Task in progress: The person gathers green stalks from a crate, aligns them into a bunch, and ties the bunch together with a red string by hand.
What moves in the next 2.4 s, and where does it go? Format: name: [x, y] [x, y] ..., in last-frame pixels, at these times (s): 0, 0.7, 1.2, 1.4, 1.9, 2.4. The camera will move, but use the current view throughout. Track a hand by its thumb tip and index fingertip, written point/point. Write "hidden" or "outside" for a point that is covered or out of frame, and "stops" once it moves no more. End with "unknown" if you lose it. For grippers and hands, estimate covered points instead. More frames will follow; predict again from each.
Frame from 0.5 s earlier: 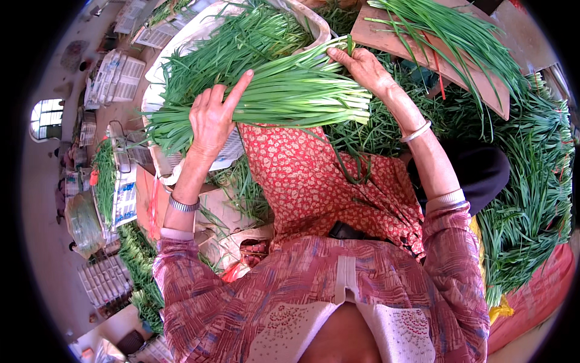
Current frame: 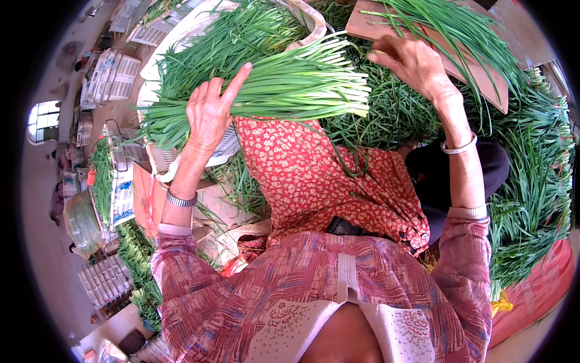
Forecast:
bunch of green stalks: [270, 91] [271, 87] [264, 82] [273, 72] [242, 68] [248, 63]
left hand: [223, 103]/[249, 66] [228, 101]/[252, 61] [230, 100]/[246, 56] [240, 107]/[246, 64] [230, 129]/[239, 101] [240, 132]/[245, 97]
right hand: [371, 57]/[379, 50] [407, 66]/[410, 65] [331, 35]/[332, 37] [366, 12]/[358, 14] [374, 27]/[370, 24] outside

